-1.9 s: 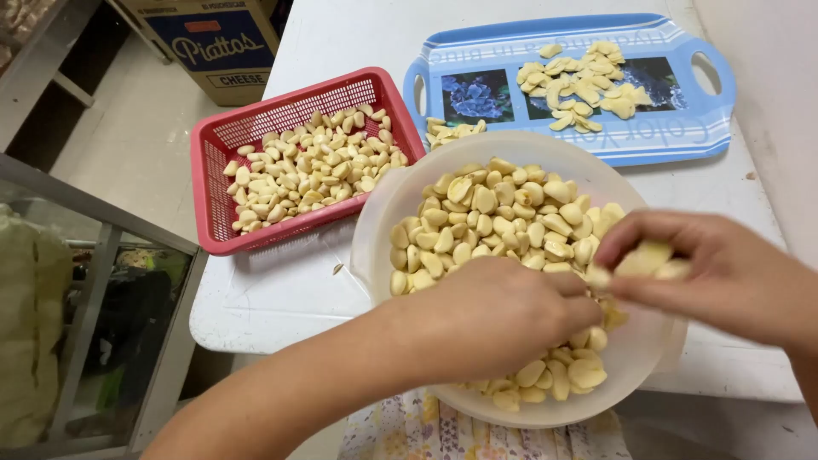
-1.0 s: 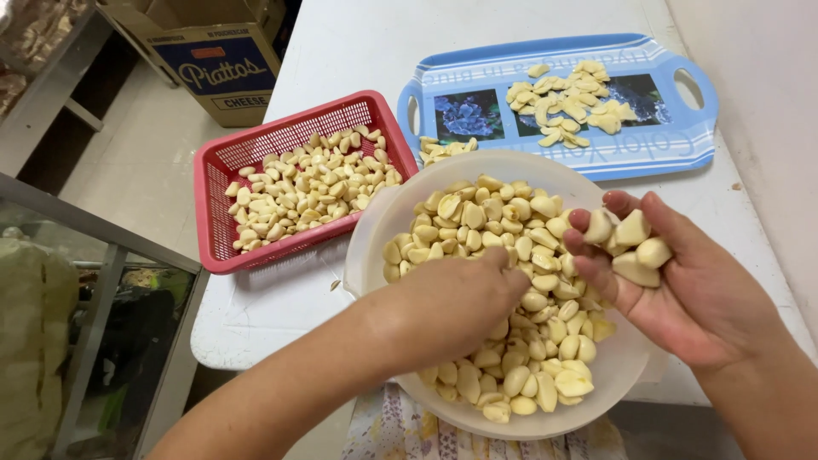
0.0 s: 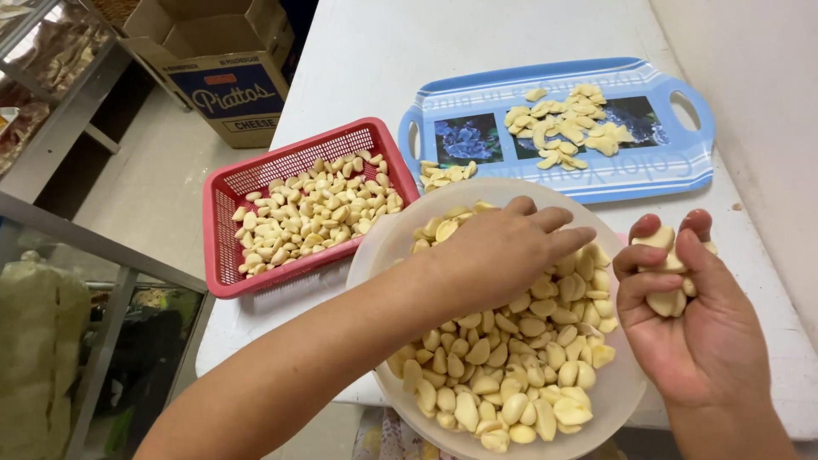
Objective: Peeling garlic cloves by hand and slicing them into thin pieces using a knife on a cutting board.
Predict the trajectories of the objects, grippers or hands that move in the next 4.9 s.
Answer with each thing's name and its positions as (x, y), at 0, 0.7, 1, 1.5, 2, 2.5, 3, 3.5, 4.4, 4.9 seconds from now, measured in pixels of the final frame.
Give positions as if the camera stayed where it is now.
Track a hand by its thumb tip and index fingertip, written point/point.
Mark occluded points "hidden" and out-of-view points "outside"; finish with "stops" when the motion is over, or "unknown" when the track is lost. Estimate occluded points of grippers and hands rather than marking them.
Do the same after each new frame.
handful of peeled garlic cloves: (667, 268) (662, 267) (670, 268) (666, 266) (668, 277) (690, 283) (696, 304) (707, 309) (682, 299) (688, 301)
left hand: (527, 258)/(589, 233) (495, 242)/(526, 257) (564, 263)/(580, 269) (530, 286)/(512, 306) (643, 229)/(662, 203) (472, 262)/(472, 286) (612, 214)/(622, 214) (582, 269)/(592, 253) (565, 243)/(539, 253) (502, 220)/(507, 236)
right hand: (681, 235)/(697, 220) (688, 232)/(690, 224) (698, 233)/(700, 224) (690, 232)/(697, 221) (696, 223)/(683, 224) (717, 240)/(711, 235) (710, 267)/(716, 244) (722, 275)/(735, 258) (712, 258)/(707, 245) (728, 255)/(711, 253)

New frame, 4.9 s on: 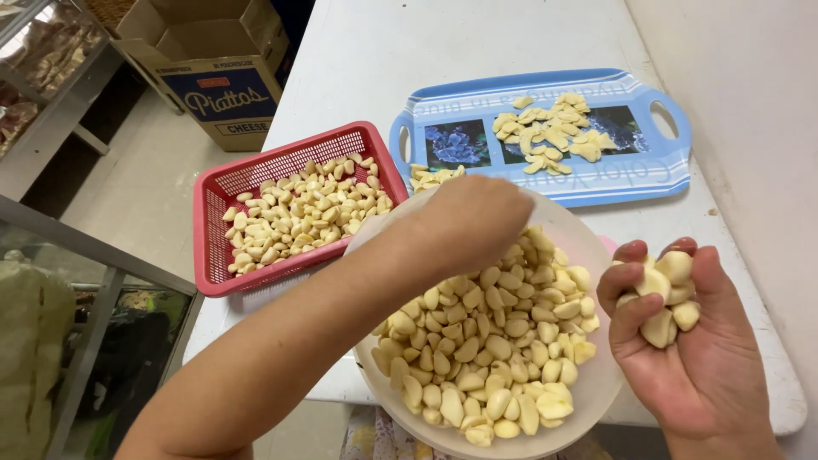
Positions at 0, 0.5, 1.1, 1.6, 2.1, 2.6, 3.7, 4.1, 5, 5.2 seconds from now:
handful of peeled garlic cloves: (666, 296) (662, 299) (660, 299) (660, 299) (659, 299) (656, 298) (618, 291) (606, 298) (612, 296) (616, 289)
left hand: (490, 219)/(495, 235) (486, 375)/(536, 360) (512, 249)/(507, 241) (495, 441)/(538, 404) (433, 247)/(442, 243) (497, 291)/(493, 282) (536, 219)/(533, 226) (492, 234)/(493, 248) (545, 250)/(555, 243) (458, 355)/(482, 337)
right hand: (703, 252)/(688, 250) (710, 263)/(693, 265) (708, 264)/(693, 262) (709, 264)/(694, 265) (709, 264)/(696, 267) (705, 263)/(692, 264) (647, 250)/(639, 242) (622, 241)/(607, 240) (619, 263)/(622, 238) (630, 248)/(620, 232)

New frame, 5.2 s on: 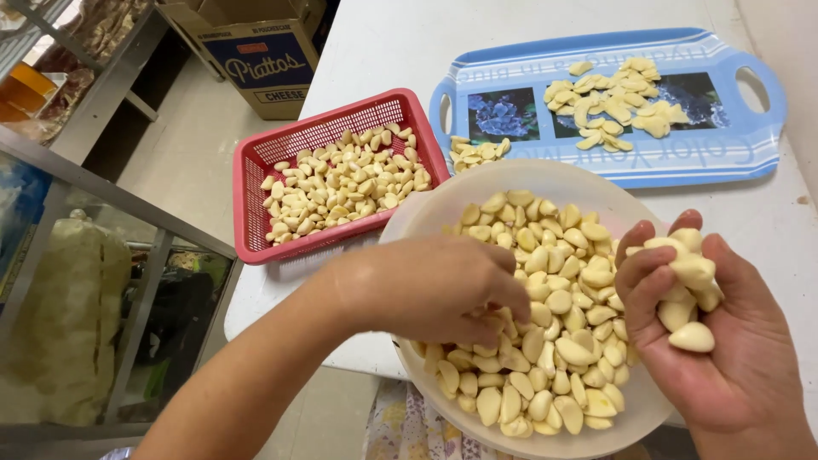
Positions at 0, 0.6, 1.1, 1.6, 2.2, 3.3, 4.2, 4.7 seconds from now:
translucent plastic bowl of garlic: (532, 309) (532, 309) (532, 309) (532, 288) (535, 286) (533, 291) (544, 291) (549, 289)
handful of peeled garlic cloves: (683, 286) (661, 289) (686, 288) (700, 282) (702, 275) (660, 276) (672, 267) (672, 267)
left hand: (497, 344)/(523, 327) (509, 273)/(530, 269) (544, 324)/(567, 340) (544, 294)/(573, 275) (563, 352)/(584, 344) (608, 247)/(578, 247) (571, 376)/(604, 371) (529, 324)/(553, 301)
right hand: (706, 241)/(693, 222) (679, 242)/(659, 225) (694, 257)/(702, 225) (715, 242)/(709, 217) (709, 244)/(718, 208) (679, 231)/(673, 221) (693, 220)/(692, 213) (689, 221)/(688, 210)

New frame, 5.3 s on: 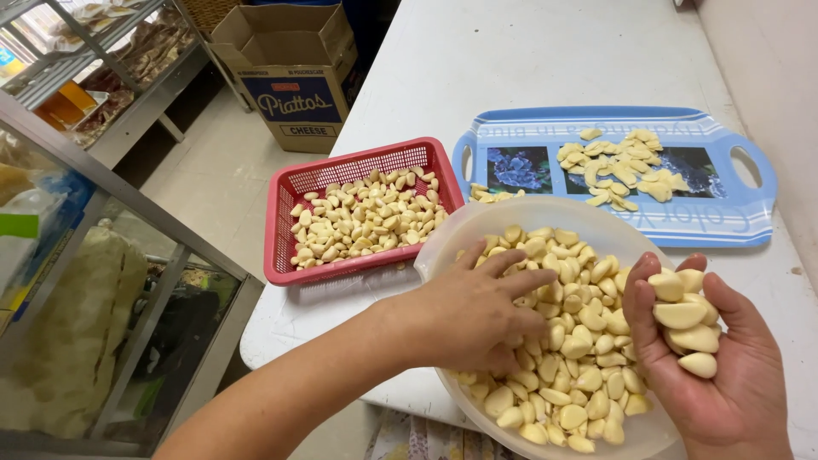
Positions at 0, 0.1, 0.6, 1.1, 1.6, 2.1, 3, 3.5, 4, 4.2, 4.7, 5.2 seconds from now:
translucent plastic bowl of garlic: (562, 330) (562, 330) (562, 330) (562, 331) (562, 335) (569, 338) (568, 312) (583, 326) (519, 239) (458, 102) (405, 77) (401, 71)
handful of peeled garlic cloves: (686, 319) (685, 318) (729, 319) (763, 339) hidden hidden hidden hidden hidden hidden hidden hidden
left hand: (512, 378)/(549, 342) (491, 397)/(549, 338) (554, 289)/(560, 255) (471, 267)/(463, 215) (459, 264)/(464, 235) (454, 261)/(453, 227) (483, 341)/(441, 283) (489, 361)/(460, 281) (418, 272)/(407, 188) (348, 118)/(355, 71) (338, 83)/(340, 72) (256, 207)/(255, 190)
right hand: (701, 277)/(696, 265) (702, 279)/(696, 265) (751, 282)/(742, 257) (781, 312)/(798, 307) (669, 328)/(690, 298) (665, 325)/(674, 280) (669, 310)/(672, 261) (685, 365)/(675, 289) unknown

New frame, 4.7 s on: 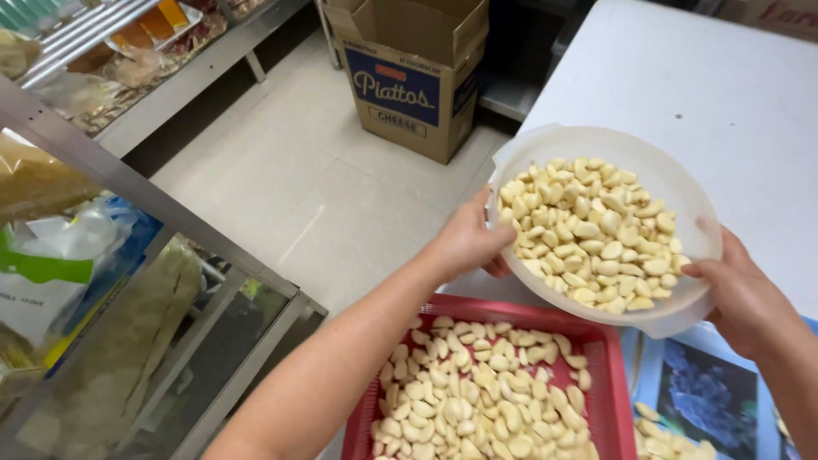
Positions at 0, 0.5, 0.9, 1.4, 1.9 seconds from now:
red plastic basket of garlic: (486, 396) (486, 396) (491, 402) (492, 403) (506, 390)
left hand: (514, 232)/(510, 189) (357, 398)/(353, 331) (364, 401)/(372, 333) (364, 402)/(377, 329) (355, 280)/(362, 273)
right hand: (690, 270)/(686, 217) (695, 369)/(715, 346) outside/(634, 438) (613, 451)/(630, 427) (491, 248)/(535, 244)

